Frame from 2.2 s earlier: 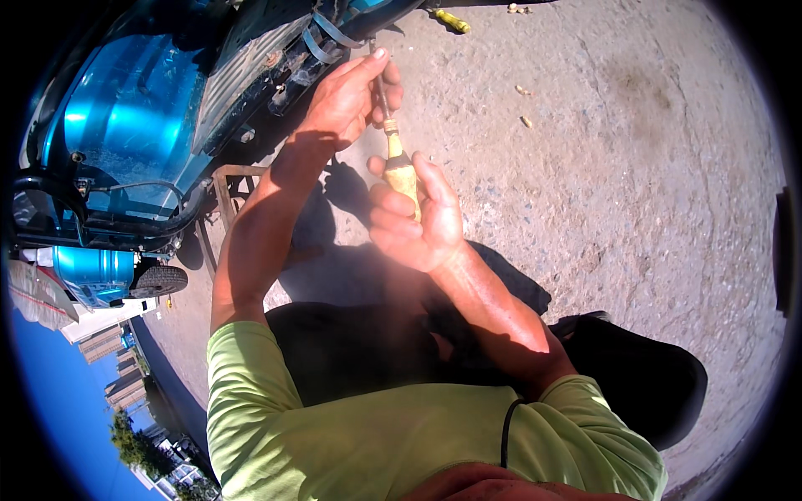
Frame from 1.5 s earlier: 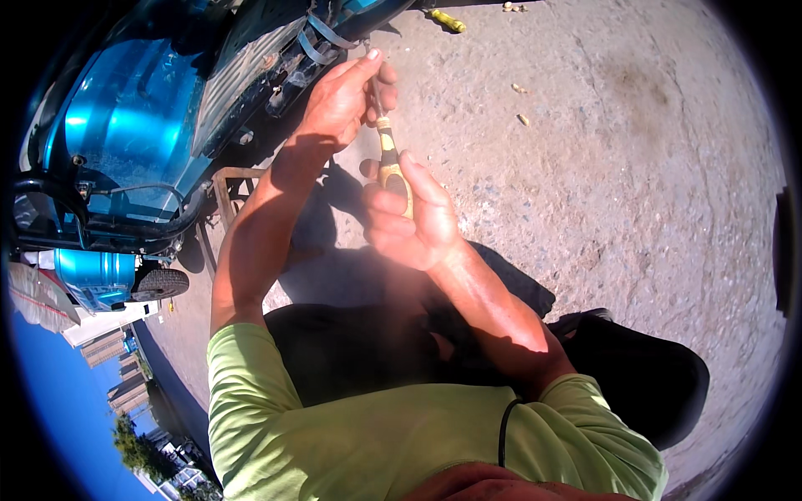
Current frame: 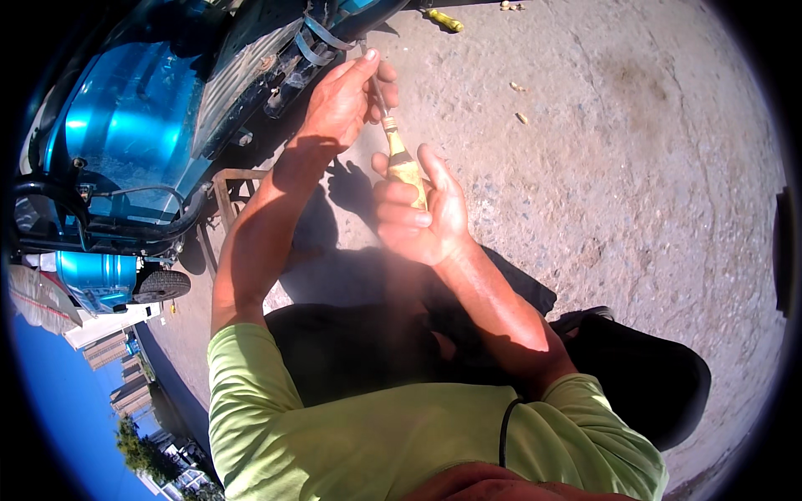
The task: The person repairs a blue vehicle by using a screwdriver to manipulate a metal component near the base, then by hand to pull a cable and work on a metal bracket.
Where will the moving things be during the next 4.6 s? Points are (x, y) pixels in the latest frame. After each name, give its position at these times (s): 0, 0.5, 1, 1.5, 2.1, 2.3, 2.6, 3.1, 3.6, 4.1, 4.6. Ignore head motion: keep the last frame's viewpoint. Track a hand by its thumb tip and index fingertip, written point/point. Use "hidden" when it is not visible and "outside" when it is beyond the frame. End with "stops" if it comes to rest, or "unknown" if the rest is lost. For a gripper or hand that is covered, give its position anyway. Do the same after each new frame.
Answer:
right hand: (416, 149)/(384, 164) (417, 150)/(378, 166) (413, 152)/(380, 166) (416, 149)/(378, 167) (406, 150)/(371, 166) (395, 154)/(368, 171) (390, 154)/(376, 164) (397, 156)/(387, 169) (412, 152)/(369, 163) (418, 167)/(374, 170) (425, 170)/(394, 173)

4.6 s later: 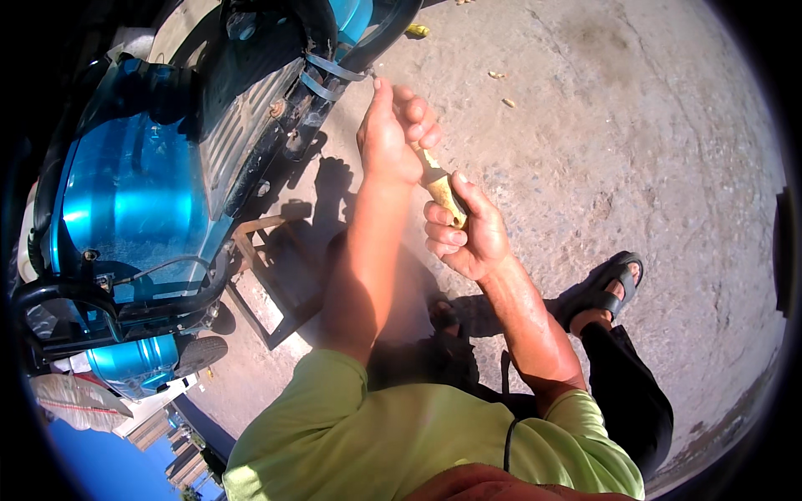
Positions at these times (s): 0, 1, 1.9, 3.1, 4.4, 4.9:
yellow and black screwdriver: (429, 160) (430, 158) (428, 158) (408, 172) (430, 156) (425, 162)
right hand: (456, 176)/(429, 186) (452, 180)/(430, 189) (435, 185)/(435, 188) (419, 180)/(403, 195) (431, 186)/(434, 181) (435, 182)/(422, 183)

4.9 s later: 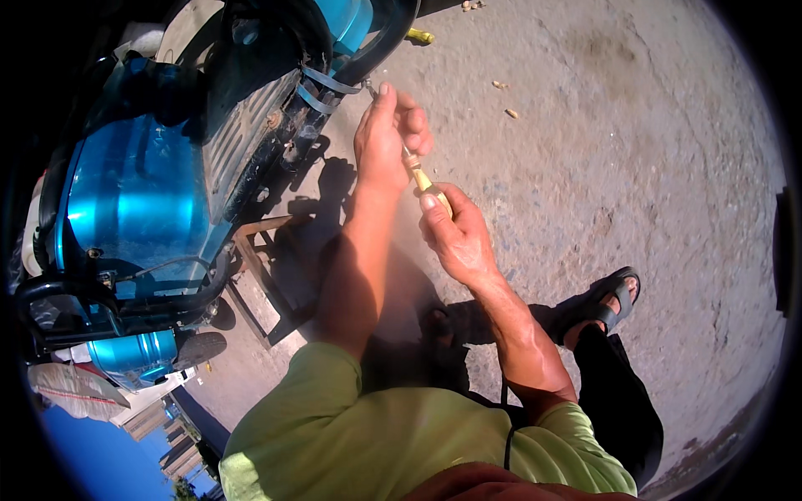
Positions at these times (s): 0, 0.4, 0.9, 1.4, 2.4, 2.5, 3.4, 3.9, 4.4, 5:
yellow and black screwdriver: (419, 175) (413, 178) (416, 177) (411, 179) (404, 179) (405, 180) (412, 189) (341, 229) (408, 289) (341, 172)
metal hose clamp: (330, 81) (330, 81) (330, 81) (330, 81) (330, 81) (330, 81) (330, 81) (327, 85) (340, 87) (340, 97)
left hand: (379, 86)/(405, 104) (379, 85)/(405, 104) (381, 86)/(407, 106) (379, 89)/(405, 110) (380, 88)/(407, 111) (380, 88)/(407, 111) (396, 103)/(416, 128) (331, 150)/(345, 164) (386, 210)/(395, 226) (311, 81)/(313, 106)
right hand: (427, 196)/(416, 196) (431, 203)/(409, 205) (449, 191)/(409, 201) (443, 199)/(400, 205) (398, 208)/(404, 198) (405, 205)/(401, 200) (431, 109)/(429, 117) (363, 64)/(354, 76) (361, 75)/(348, 87) (350, 88)/(342, 101)

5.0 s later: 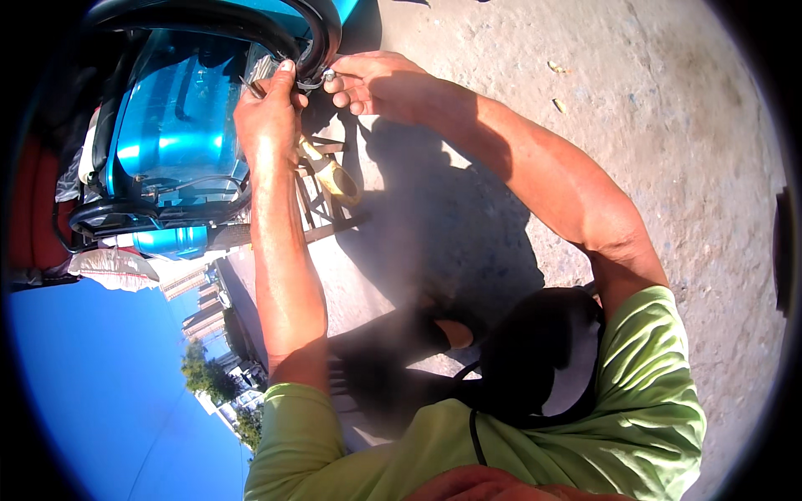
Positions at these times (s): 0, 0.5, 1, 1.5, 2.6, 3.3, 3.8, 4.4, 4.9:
yellow and black screwdriver: (311, 152) (318, 174) (463, 361) (449, 341) (350, 168) (339, 160) (333, 159) (332, 158) (335, 173)
left hand: (288, 65)/(291, 88) (296, 86)/(303, 105) (486, 319)/(492, 314) (457, 285)/(458, 268) (367, 209)/(342, 189) (354, 209)/(335, 188) (355, 207)/(334, 185) (353, 211)/(334, 189) (349, 213)/(330, 192)
right hand: (333, 66)/(327, 77) (334, 68)/(326, 76) (343, 62)/(332, 75) (353, 56)/(344, 69) (358, 48)/(347, 65) (354, 55)/(342, 70) stops

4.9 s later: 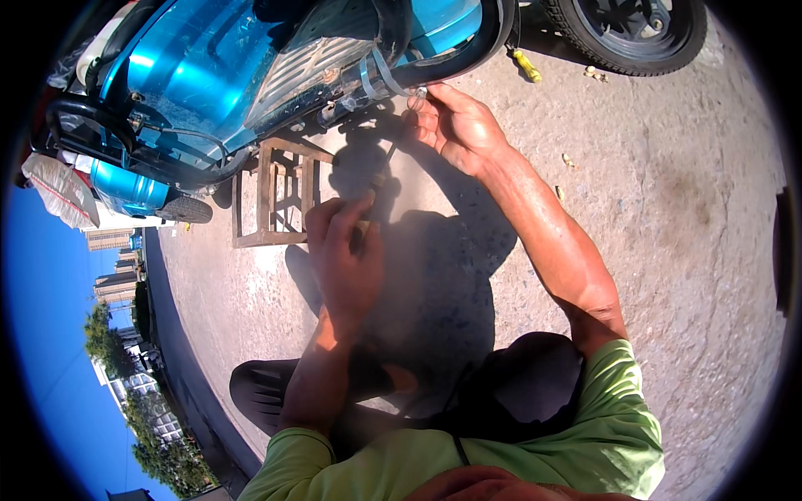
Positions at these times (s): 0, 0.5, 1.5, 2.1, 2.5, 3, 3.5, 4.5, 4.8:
yellow and black screwdriver: (376, 185) (374, 185) (374, 191) (373, 193) (361, 190) (364, 191) (361, 185) (353, 183) (355, 188)
left hand: (371, 230)/(367, 202) (369, 225)/(365, 195) (349, 197)/(365, 207) (362, 241)/(343, 211) (342, 247)/(320, 225) (327, 231)/(330, 223) (318, 230)/(333, 223) (310, 211)/(331, 215) (327, 223)/(324, 214)
right hand: (432, 84)/(414, 91) (434, 84)/(413, 91) (430, 85)/(414, 91) (404, 119)/(388, 132) (400, 119)/(384, 131) (401, 120)/(386, 133) (402, 118)/(387, 136) (404, 115)/(389, 129) (403, 114)/(387, 129)

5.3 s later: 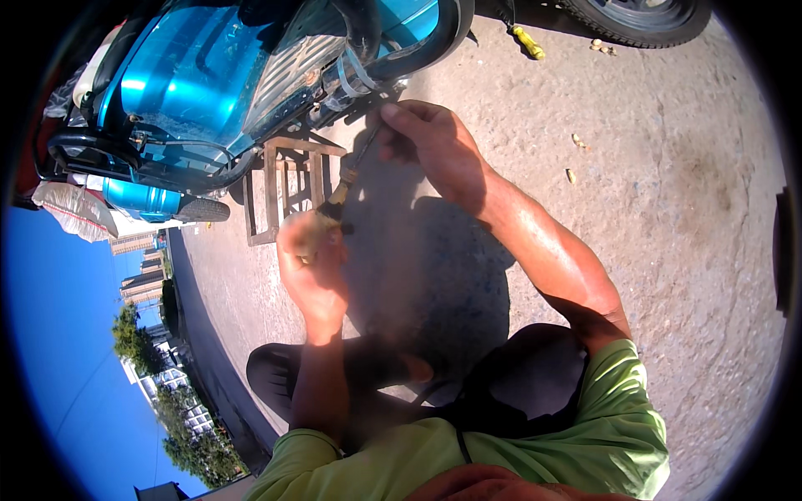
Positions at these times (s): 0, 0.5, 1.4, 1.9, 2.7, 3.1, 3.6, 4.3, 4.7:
yellow and black screwdriver: (343, 188) (344, 190) (344, 185) (349, 186) (352, 188) (355, 174) (344, 189) stops
left hand: (329, 232)/(314, 217) (329, 233)/(318, 221) (305, 221)/(332, 223) (316, 217)/(327, 214) (306, 222)/(326, 213) (327, 230)/(320, 210) (325, 253)/(298, 231) (286, 240)/(315, 227) (286, 228)/(319, 219)
right hand: (388, 108)/(375, 125) (387, 110)/(377, 125) (385, 112)/(374, 132) (388, 109)/(379, 127) (389, 103)/(386, 124) (401, 96)/(398, 115) (391, 108)/(379, 122) (391, 102)/(382, 118) (391, 102)/(382, 116)

